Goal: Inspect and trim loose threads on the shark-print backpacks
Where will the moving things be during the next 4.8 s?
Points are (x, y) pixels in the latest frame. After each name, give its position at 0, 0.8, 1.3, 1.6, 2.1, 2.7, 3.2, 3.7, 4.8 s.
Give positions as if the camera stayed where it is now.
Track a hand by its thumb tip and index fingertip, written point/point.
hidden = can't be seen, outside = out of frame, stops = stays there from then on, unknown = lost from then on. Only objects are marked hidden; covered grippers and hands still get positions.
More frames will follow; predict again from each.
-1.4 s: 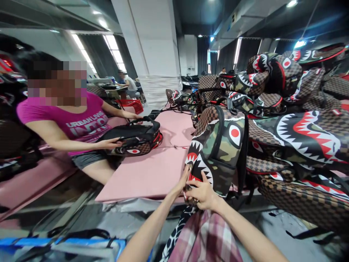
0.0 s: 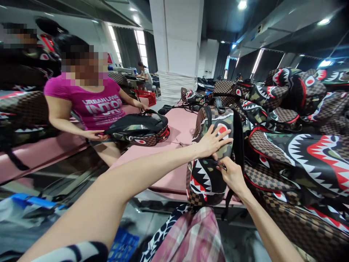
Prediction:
checkered camo shark-print backpack: (214, 155) (214, 151) (214, 152) (219, 150) (231, 150) (222, 148) stops
small metal thread snips: (222, 166) (210, 183) (209, 197) (208, 206) (215, 193) hidden hidden hidden (212, 198)
left hand: (218, 154)/(234, 139) (198, 176)/(195, 186) (187, 198)/(183, 194) (192, 197)/(187, 196) (202, 189)/(201, 188) (195, 191)/(194, 188) (193, 192)/(192, 190) stops
right hand: (220, 166)/(219, 167) (207, 184)/(204, 182) (208, 197)/(198, 197) (211, 198)/(200, 196) (214, 197)/(213, 189) (203, 189)/(202, 187) (201, 190)/(200, 188) (200, 190)/(200, 188) (203, 195)/(204, 184)

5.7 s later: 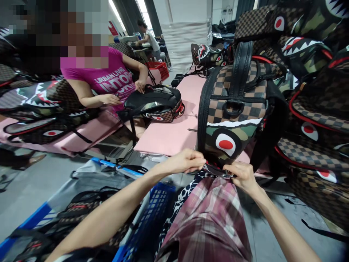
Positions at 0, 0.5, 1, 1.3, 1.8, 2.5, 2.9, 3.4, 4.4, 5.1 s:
checkered camo shark-print backpack: (236, 116) (239, 121) (228, 118) (217, 121) (211, 124) (213, 125) (210, 131) (217, 143) (237, 202) (228, 186)
small metal thread snips: (228, 175) (236, 180) (240, 182) (330, 137) (277, 97) hidden hidden hidden hidden (319, 200)
left hand: (209, 161)/(202, 174) (212, 184)/(213, 182) (208, 165)/(209, 166) (199, 162)/(201, 163) (197, 101)/(196, 83) (196, 109)/(200, 96) (207, 36)/(215, 34) (261, 67)/(243, 77) (215, 150)/(204, 123) (229, 77)/(226, 74)
right hand: (232, 170)/(223, 170) (239, 172)/(226, 172) (239, 177)/(232, 174) (291, 128)/(285, 120) (252, 94)/(246, 88) (228, 124)/(224, 116) (227, 134)/(218, 127) (300, 127)/(302, 106) (316, 177)/(301, 158) (292, 170)/(287, 143)

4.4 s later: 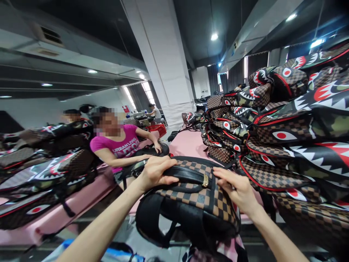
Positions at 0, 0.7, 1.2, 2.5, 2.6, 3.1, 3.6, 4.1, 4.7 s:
checkered camo shark-print backpack: (191, 205) (185, 196) (169, 200) (192, 188) (191, 186) (186, 191) (181, 193) (194, 191) (193, 187)
small metal thread snips: hidden (215, 188) (191, 174) (210, 136) (211, 136) (201, 138) (192, 140) (199, 139) (206, 137)
left hand: (177, 176)/(176, 166) (176, 148)/(182, 142) (168, 148)/(175, 141) (213, 188)/(202, 160) (209, 180)/(201, 157) (202, 195)/(195, 173) (186, 188)/(189, 172) (179, 156)/(182, 154) (182, 147)/(177, 155)
right hand: (226, 181)/(218, 173) (208, 178)/(203, 166) (192, 174)/(186, 168) (202, 138)/(205, 145) (201, 139)/(206, 146) (191, 153)/(187, 155) (184, 146)/(191, 151) (191, 147)/(196, 151) (198, 144)/(208, 147)

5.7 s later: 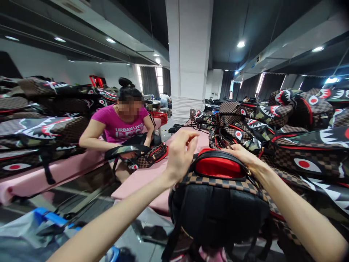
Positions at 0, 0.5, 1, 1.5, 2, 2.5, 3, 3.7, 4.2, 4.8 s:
checkered camo shark-print backpack: (219, 204) (221, 202) (214, 195) (217, 200) (214, 198) (214, 196) (210, 198) (216, 197) stops
small metal thread snips: hidden hidden (263, 185) (262, 191) (251, 192) (218, 170) (212, 175) (236, 175) (221, 177) (218, 174)
left hand: (206, 146)/(206, 151) (225, 186)/(212, 184) (221, 146)/(217, 161) (207, 178)/(207, 172) (208, 171)/(207, 174) (200, 166)/(203, 173) (201, 182)/(199, 176) (208, 176)/(210, 175) (204, 167)/(206, 174) (207, 168)/(206, 175)
right hand: (219, 150)/(226, 157) (219, 148)/(223, 156) (247, 184)/(258, 195) (247, 186)/(257, 194) (241, 188)/(244, 175) (225, 174)/(222, 168) (220, 179)/(218, 176) (234, 179)/(234, 168) (230, 180)/(227, 175) (227, 177)/(222, 172)

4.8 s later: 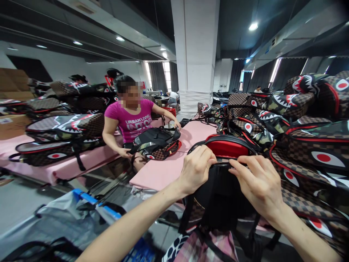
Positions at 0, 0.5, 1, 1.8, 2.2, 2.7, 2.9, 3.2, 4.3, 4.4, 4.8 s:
checkered camo shark-print backpack: (224, 186) (223, 185) (223, 185) (223, 184) (224, 184) (226, 183) (225, 184) (225, 184) (228, 228) (223, 218) (212, 217)
small metal thread snips: (225, 164) (225, 164) (224, 164) (224, 164) (228, 166) (229, 168) (226, 167) (225, 166) hidden hidden (236, 208)
left hand: (214, 158)/(213, 165) (215, 158)/(214, 165) (215, 160)/(214, 166) (214, 162)/(212, 171) (212, 164)/(212, 164) (213, 164)/(215, 167) (214, 165)/(216, 169) (216, 165)/(218, 169) (200, 173)/(217, 176) (205, 155)/(218, 159) (205, 189)/(210, 196)

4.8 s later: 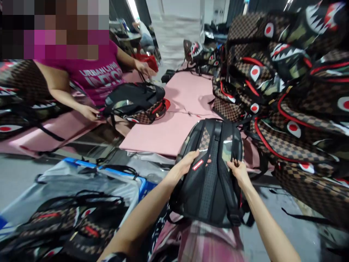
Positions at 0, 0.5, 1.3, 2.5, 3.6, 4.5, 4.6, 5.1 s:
small metal thread snips: (234, 162) (235, 160) (246, 196) (210, 172) outside (245, 185) (241, 180) (232, 168)
left hand: (203, 149)/(208, 154) (196, 153)/(207, 161) (195, 157)/(207, 165) (192, 158)/(206, 164) (189, 166)/(198, 171) (201, 179)/(198, 170) (215, 180)/(214, 173) (227, 179)/(223, 175)
right hand: (227, 160)/(232, 165) (229, 162)/(230, 159) (240, 189)/(236, 183) (206, 173)/(205, 172) outside unknown

